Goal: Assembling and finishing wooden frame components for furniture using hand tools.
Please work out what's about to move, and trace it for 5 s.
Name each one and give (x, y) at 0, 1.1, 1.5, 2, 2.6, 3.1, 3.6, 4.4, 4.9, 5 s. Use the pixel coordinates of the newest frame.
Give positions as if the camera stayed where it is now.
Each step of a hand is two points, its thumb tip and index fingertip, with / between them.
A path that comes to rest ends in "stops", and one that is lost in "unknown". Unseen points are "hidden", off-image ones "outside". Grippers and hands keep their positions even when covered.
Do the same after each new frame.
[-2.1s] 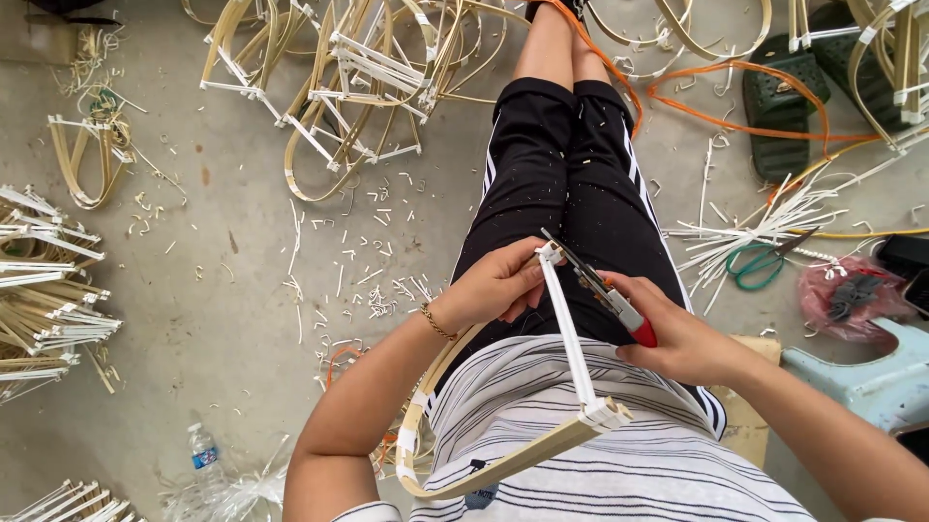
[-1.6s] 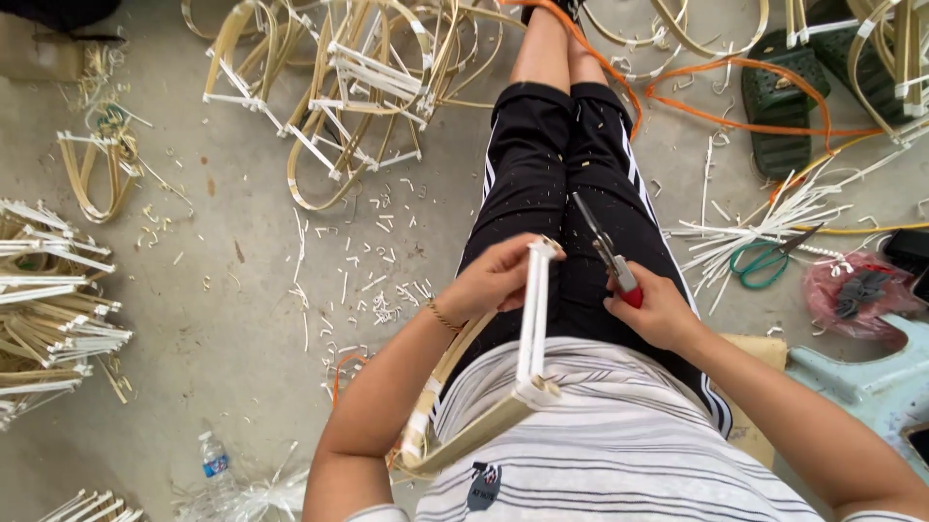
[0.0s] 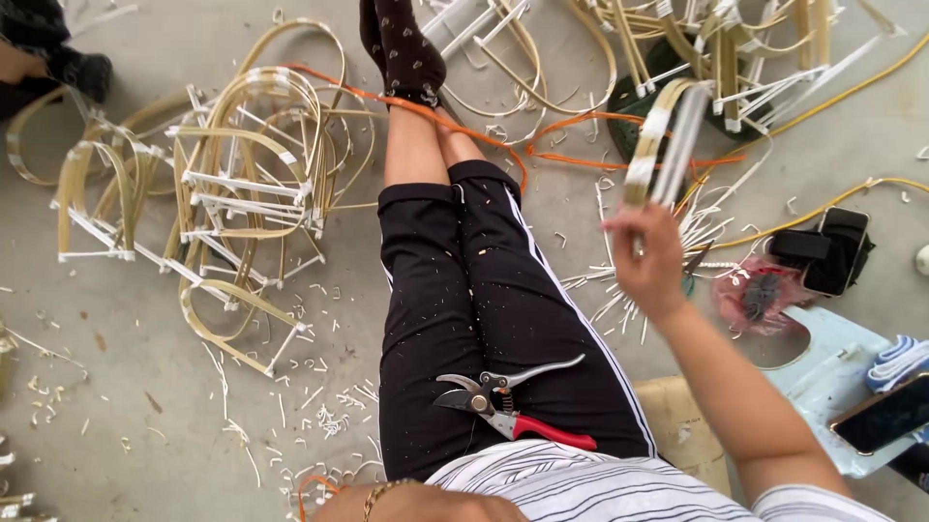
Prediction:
curved bamboo frame with white crossbars: (663, 152) (509, 372) (417, 274) (312, 291) (481, 278) (454, 292) (479, 287) (533, 366) (524, 330) (542, 329)
green-handled scissors: (694, 262) (694, 262) (694, 262) (676, 294) outside outside (562, 433) (624, 477) (677, 514) (677, 514)
left hand: (520, 456)/(509, 422) (480, 391)/(475, 381) (315, 364)/(339, 357) (245, 423)/(277, 384) (466, 340)/(487, 311) (460, 363)/(478, 333) (490, 370)/(504, 335) (503, 331)/(510, 330) (452, 358)/(444, 331) (495, 372)/(490, 342)
right hand: (618, 223)/(618, 219) (550, 362)/(546, 351) (644, 296)/(657, 286) (671, 288)/(676, 296) (590, 426)/(540, 449) (576, 408)/(523, 439) (581, 346)/(577, 379) (559, 365)/(562, 345) (597, 320)/(594, 327) (594, 321)/(593, 329)

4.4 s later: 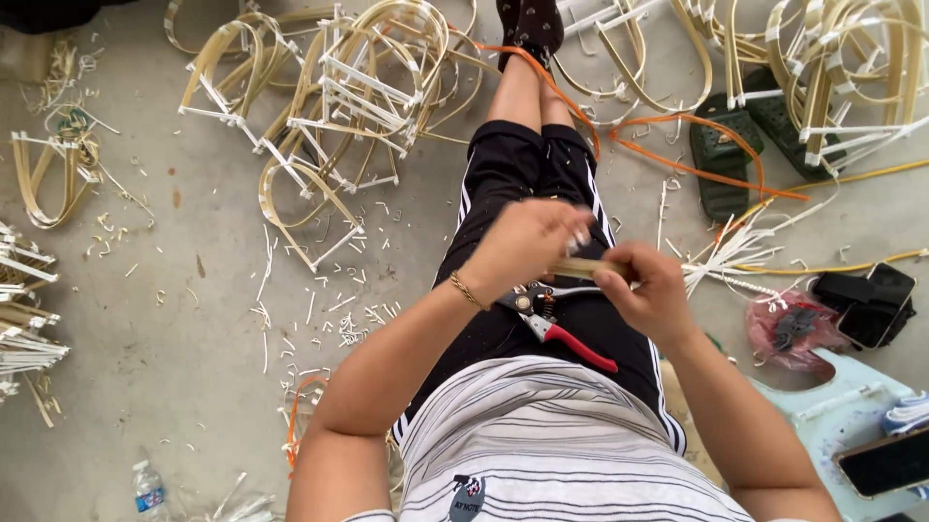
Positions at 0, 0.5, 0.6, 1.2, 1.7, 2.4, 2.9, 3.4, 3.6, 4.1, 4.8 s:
curved bamboo frame with white crossbars: (581, 264) (574, 249) (590, 252) (593, 246) (573, 259) (562, 261) (585, 265) (592, 270) (583, 266) (570, 259) (567, 265)
green-handled scissors: (668, 324) (701, 342) stops
left hand: (572, 212)/(575, 220) (531, 199)/(525, 185) (565, 222)/(562, 209) (571, 245)/(576, 215) (543, 251)/(551, 236) (557, 258)/(546, 271) (566, 250)/(562, 267) (582, 275)/(563, 293) (547, 248)/(542, 269) (552, 247)/(535, 267) (534, 256)/(510, 276)
right hand: (603, 273)/(610, 261) (649, 252)/(640, 266) (645, 253)/(637, 268) (669, 250)/(655, 259) (633, 258)/(630, 273) (577, 270)/(582, 287) (615, 261)/(610, 272) (606, 277)/(618, 304) (618, 258)/(609, 275) (598, 258)/(589, 265) (602, 268)/(599, 279)

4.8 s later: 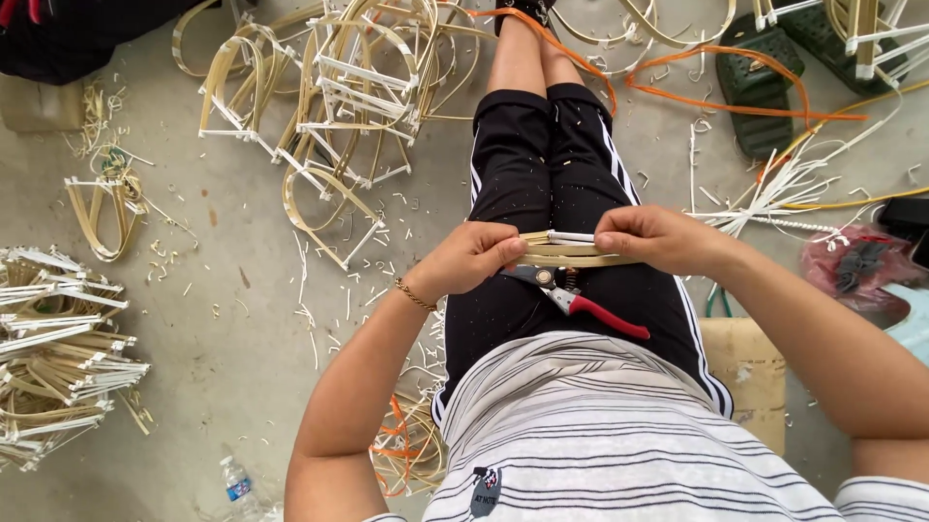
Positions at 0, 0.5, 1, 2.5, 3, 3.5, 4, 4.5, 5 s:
curved bamboo frame with white crossbars: (563, 248) (573, 241) (571, 224) (628, 270) (620, 257) (579, 139) (555, 174) (557, 167) (573, 265)
left hand: (525, 245)/(507, 269) (530, 238)/(518, 264) (530, 205)/(524, 231) (616, 266)/(607, 280) (620, 287)/(608, 295) (543, 172)/(557, 170) (522, 179)/(537, 170) (538, 200)/(555, 197) (527, 180)/(536, 159)
right hand: (600, 244)/(601, 256) (602, 230)/(603, 236) (604, 232)/(597, 213) (639, 267)/(640, 277) (637, 287)/(659, 300) (607, 222)/(617, 159) (609, 211)/(604, 233) (623, 204)/(614, 221) (608, 181)/(594, 169)

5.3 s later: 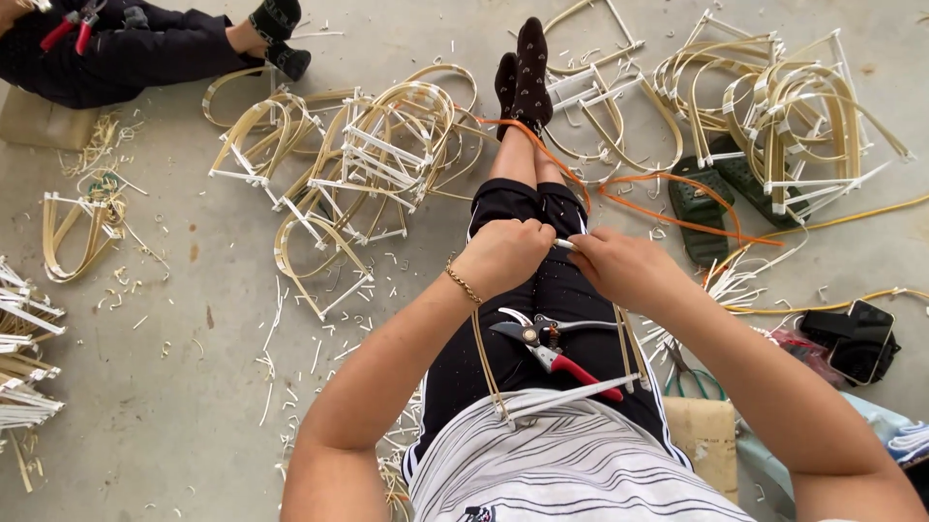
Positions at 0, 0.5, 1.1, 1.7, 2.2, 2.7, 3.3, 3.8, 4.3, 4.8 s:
curved bamboo frame with white crossbars: (560, 319) (556, 318) (555, 326) (555, 325) (551, 328) (565, 176) (584, 280) (564, 298) (554, 312) (547, 312)
left hand: (538, 245)/(537, 241) (538, 241)/(534, 240) (536, 251)/(533, 250) (535, 244)/(537, 242) (526, 245)/(526, 241) (570, 237)/(587, 212) (567, 246)/(563, 225) (535, 277)/(534, 276) (551, 294)/(531, 294) (586, 305)/(548, 309)
right hand: (573, 263)/(575, 245) (566, 256)/(579, 253) (579, 262)/(581, 261) (559, 248)/(568, 247) (555, 245)/(556, 245) (585, 277)/(589, 225) (609, 284)/(600, 292) (585, 313)/(573, 305) (582, 317)/(572, 321) (580, 310)/(569, 315)

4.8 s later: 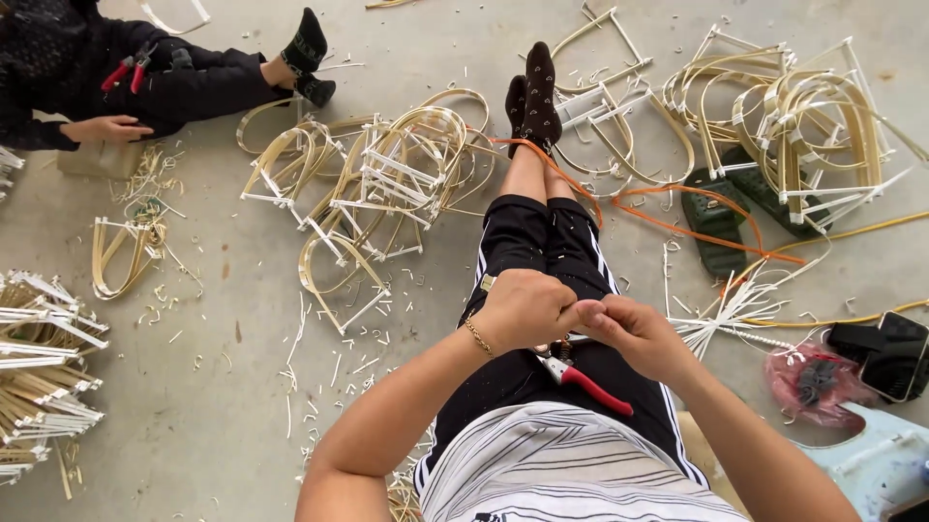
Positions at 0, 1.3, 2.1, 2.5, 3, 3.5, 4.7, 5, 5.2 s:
curved bamboo frame with white crossbars: (559, 322) (577, 312) (546, 252) (476, 192) (407, 284) (416, 171) (553, 176) (572, 194) (568, 198)
red-handled pruning shears: (566, 371) (566, 371) (566, 371) (599, 347) (703, 359) (703, 359) hidden hidden hidden
left hand: (596, 313)/(560, 319) (538, 288)/(541, 302) (469, 235)/(481, 246) (401, 228)/(415, 236) (331, 329)/(346, 331) (358, 260)/(380, 259) (521, 175)/(536, 188) (525, 195)/(543, 205) (515, 199)/(533, 209)
right hand: (592, 319)/(582, 325) (618, 327)/(609, 311) (584, 351)/(598, 315) (620, 371)/(621, 337) (715, 368)/(730, 352) (723, 367)/(730, 363) (806, 327)/(806, 327) (795, 207)/(794, 194) (649, 217)/(638, 203)

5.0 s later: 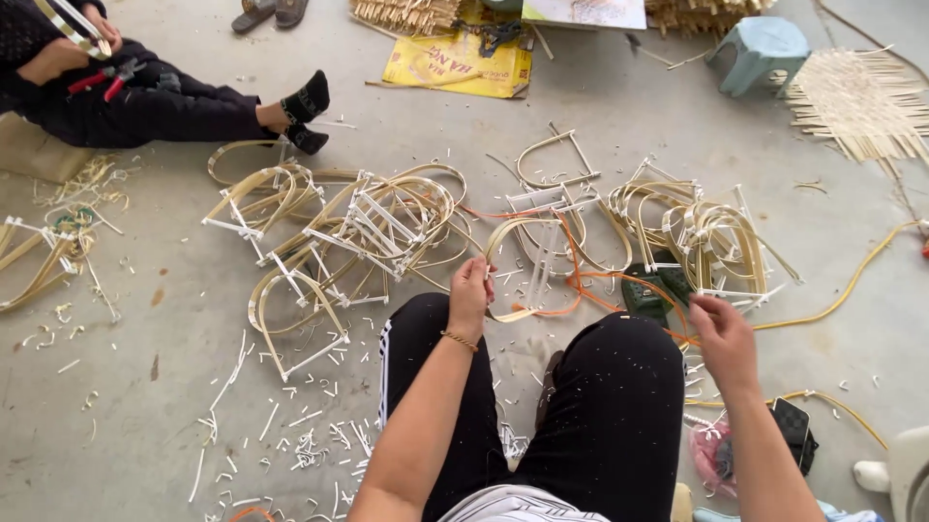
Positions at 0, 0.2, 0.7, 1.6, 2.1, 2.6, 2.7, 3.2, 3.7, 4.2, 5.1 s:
curved bamboo frame with white crossbars: (520, 265) (516, 268) (511, 259) (539, 285) (513, 328) (510, 354) (517, 339) (518, 340) (515, 340) stops
left hand: (479, 257)/(492, 270) (469, 259)/(484, 272) (464, 255)/(483, 269) (514, 291)/(507, 306) (480, 303)/(474, 331) (484, 334)/(473, 364) (486, 326)/(475, 353) (488, 329)/(479, 355) (485, 328)/(476, 354) stops
right hand: (692, 313)/(691, 302) (589, 295)/(582, 282) (426, 473)/(411, 470) (570, 291)/(560, 278) (541, 315)/(534, 325) (536, 348)/(533, 347) (535, 347)/(534, 338) (532, 352)/(532, 331) (531, 353)/(529, 335) (528, 347)/(525, 335) (524, 345)/(523, 328)

